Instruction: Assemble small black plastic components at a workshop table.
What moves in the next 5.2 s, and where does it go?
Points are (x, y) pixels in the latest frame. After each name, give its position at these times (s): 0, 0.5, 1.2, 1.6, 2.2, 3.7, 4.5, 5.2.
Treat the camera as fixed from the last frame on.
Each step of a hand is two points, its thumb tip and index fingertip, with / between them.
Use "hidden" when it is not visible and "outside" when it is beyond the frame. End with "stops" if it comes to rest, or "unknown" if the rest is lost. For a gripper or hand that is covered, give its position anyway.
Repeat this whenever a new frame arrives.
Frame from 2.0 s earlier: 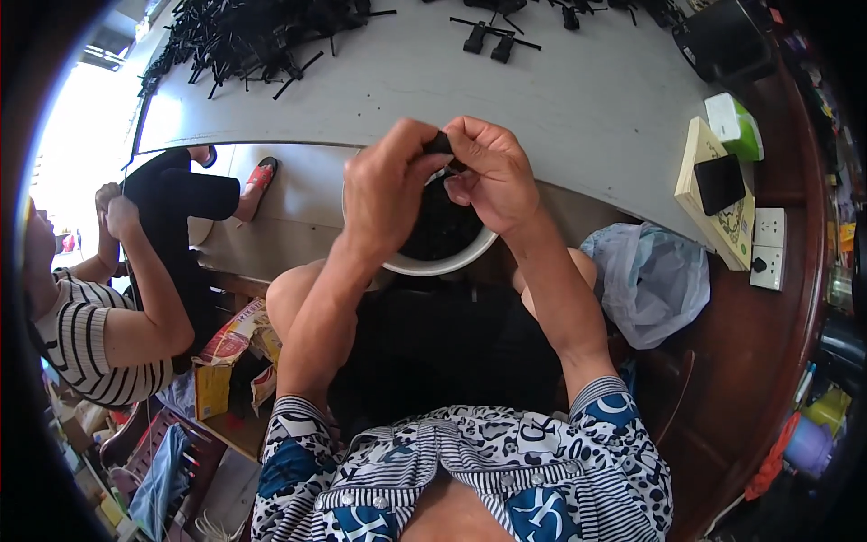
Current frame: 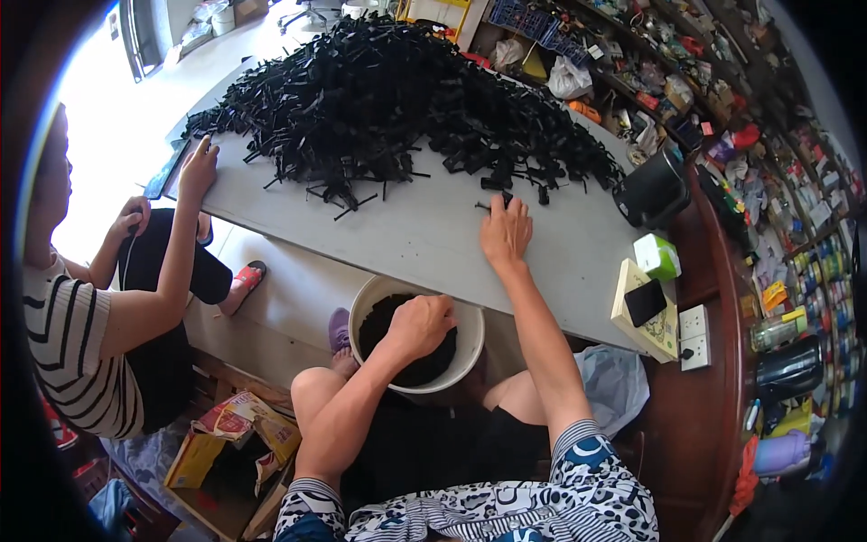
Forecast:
small bunch of black plastic parts: (503, 201) (504, 247) (502, 267) (502, 275) (494, 274) (474, 288) (467, 292) (481, 293)
left hand: (454, 319)/(442, 314) (451, 282)/(452, 267) (477, 307)/(491, 281) (491, 311)/(483, 286) (467, 289)/(474, 282) (446, 293)/(445, 283) (450, 291)/(449, 285) (473, 305)/(474, 281)
right hand: (492, 217)/(498, 207) (504, 233)/(510, 225) (502, 263)/(508, 245) (506, 255)/(506, 249) (505, 254)/(495, 249) (453, 298)/(461, 296) (447, 294)/(458, 291) (487, 284)/(482, 278)

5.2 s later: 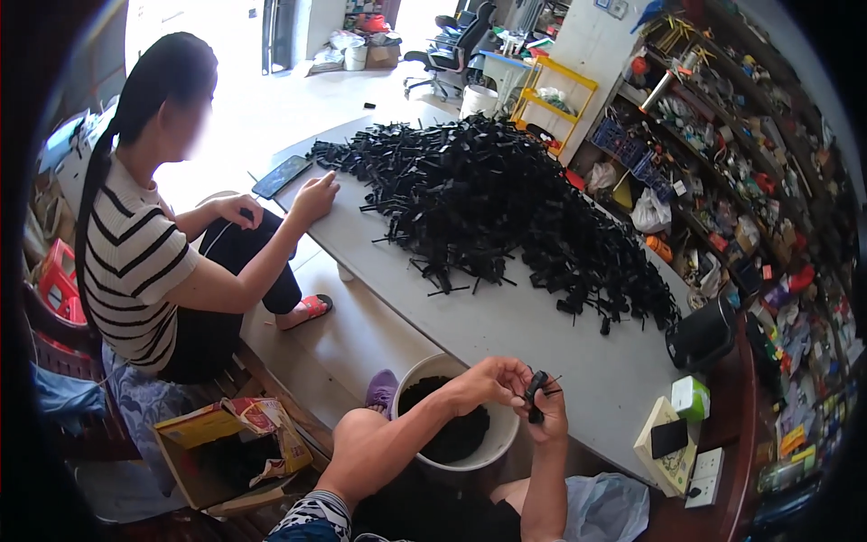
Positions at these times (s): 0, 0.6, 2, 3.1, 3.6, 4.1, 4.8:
small bunch of black plastic parts: (535, 394) (529, 381) (521, 395) (511, 395) (505, 394) (526, 391) (520, 397)
left hand: (522, 403)/(529, 384) (516, 381)/(505, 386) (512, 376)/(514, 386) (507, 389)/(513, 385) (505, 390)/(504, 384) (509, 400)/(522, 383) (518, 391)/(510, 397)
right hand: (539, 390)/(536, 383) (512, 382)/(523, 372) (523, 398)/(516, 365) (514, 400)/(517, 398) (498, 396)/(507, 395) (532, 387)/(526, 388) (507, 400)/(517, 390)

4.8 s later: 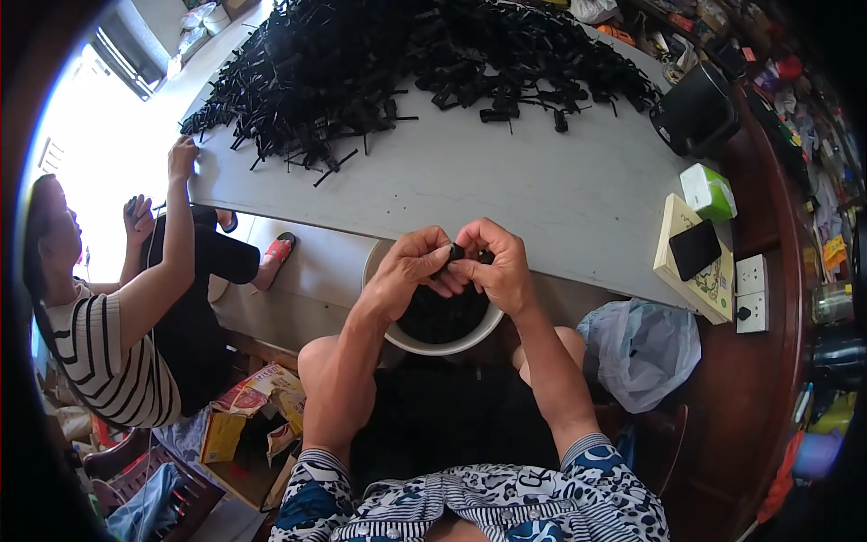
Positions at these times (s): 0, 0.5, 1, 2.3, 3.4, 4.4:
small bunch of black plastic parts: (463, 253) (459, 266) (479, 258) (450, 265) (462, 252) hidden
left hand: (456, 246)/(450, 259) (452, 246)/(444, 263) (446, 262)/(439, 262) (448, 270)/(454, 261) (460, 273)/(453, 260) (427, 229)/(424, 225)
right hand: (449, 262)/(457, 245) (446, 265)/(461, 260) (500, 218)/(469, 224) (455, 281)/(470, 274) (468, 259)/(469, 265) (439, 281)/(441, 264)

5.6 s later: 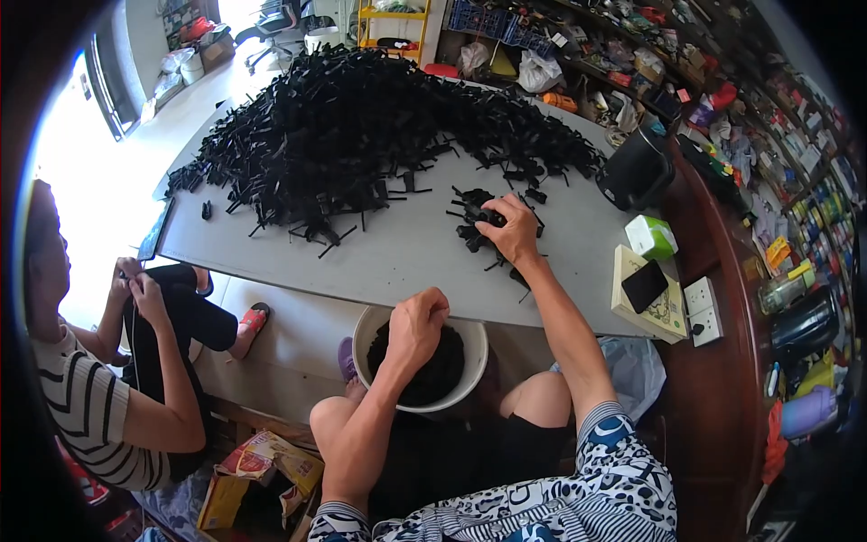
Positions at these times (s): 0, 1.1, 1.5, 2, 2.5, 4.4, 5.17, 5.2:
handful of black plastic parts: (485, 214) (494, 239) (480, 227) (481, 296) (496, 307) (467, 317) (453, 329) (453, 330)
black plastic part with thin stems: hidden hidden (447, 257) (399, 257) (436, 288) (428, 308) stops
left hand: (442, 312)/(440, 308) (439, 274)/(439, 266) (443, 260)/(437, 244) (392, 250)/(404, 249) (430, 283)/(434, 273) (435, 318)/(436, 308) (438, 311)/(437, 305) (439, 311)/(438, 305)
right hand: (481, 223)/(487, 208) (482, 226)/(490, 214) (471, 219)/(480, 210) (465, 281)/(467, 280) (477, 291)/(480, 293) (441, 330)/(447, 329) stops

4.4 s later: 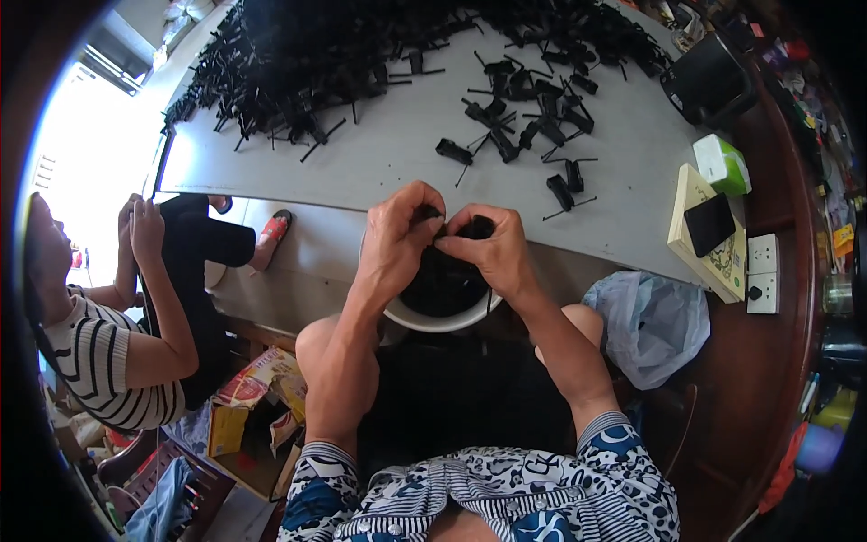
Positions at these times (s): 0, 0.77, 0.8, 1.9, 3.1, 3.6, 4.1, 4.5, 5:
handful of black plastic parts: (477, 229) (460, 243) (460, 243) (494, 252) (469, 248) (522, 214) (526, 207) (566, 195) (514, 223)
black plastic part with thin stems: (427, 215) (434, 216) (434, 216) (462, 238) (444, 228) hidden hidden hidden hidden
black plastic part with thin stems: hidden hidden hidden hidden hidden hidden (493, 250) (452, 227) (460, 225)
left hand: (435, 228)/(437, 215) (440, 219)/(438, 212) (442, 219)/(440, 212) (456, 248)/(453, 231) (442, 211)/(433, 226) (482, 262)/(499, 242) (490, 268)/(485, 245) (453, 231)/(450, 210) (456, 228)/(454, 208)
right hand: (441, 243)/(451, 243) (440, 245)/(453, 236) (440, 245)/(454, 236) (468, 259)/(457, 249) (440, 254)/(452, 221) (489, 195)/(489, 201) (552, 177)/(519, 193) (579, 170)/(562, 158) (477, 232)/(485, 229)

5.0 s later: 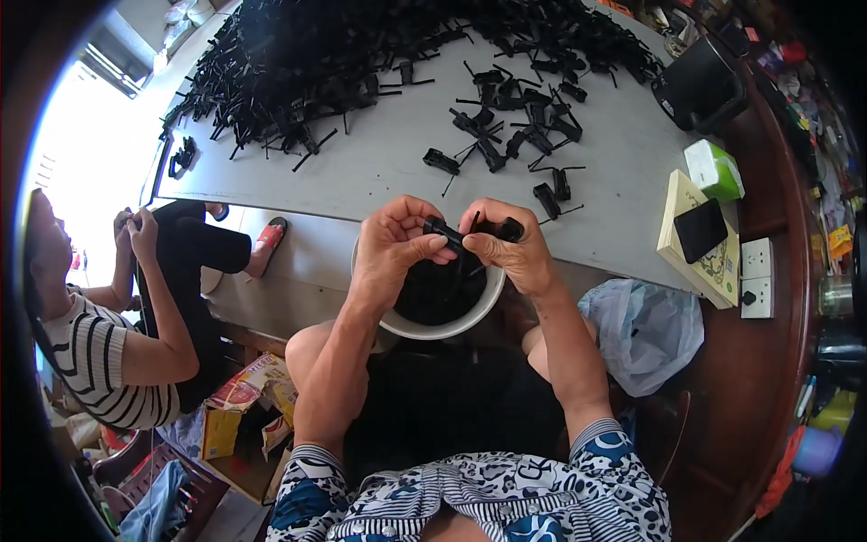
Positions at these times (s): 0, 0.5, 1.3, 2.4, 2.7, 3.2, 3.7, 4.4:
handful of black plastic parts: (499, 232) (484, 254) (466, 256) (461, 249) (501, 229) (498, 235) (492, 254) (470, 264)
black plastic part with thin stems: (446, 234) (442, 261) (433, 238) (434, 223) (451, 220) (450, 234) (452, 239) (435, 240)
left hand: (442, 237)/(440, 218) (438, 270)/(443, 251) (446, 245)/(442, 235) (438, 223)/(436, 217) (435, 222)/(439, 202) (448, 252)/(443, 238) (442, 230)/(436, 243) (426, 225)/(420, 243)
right hand: (462, 241)/(471, 239) (452, 288)/(468, 272) (443, 263)/(459, 255) (440, 247)/(462, 244) (460, 236)/(465, 234) (459, 248)/(454, 251) (452, 253)/(457, 232) (440, 253)/(444, 232)

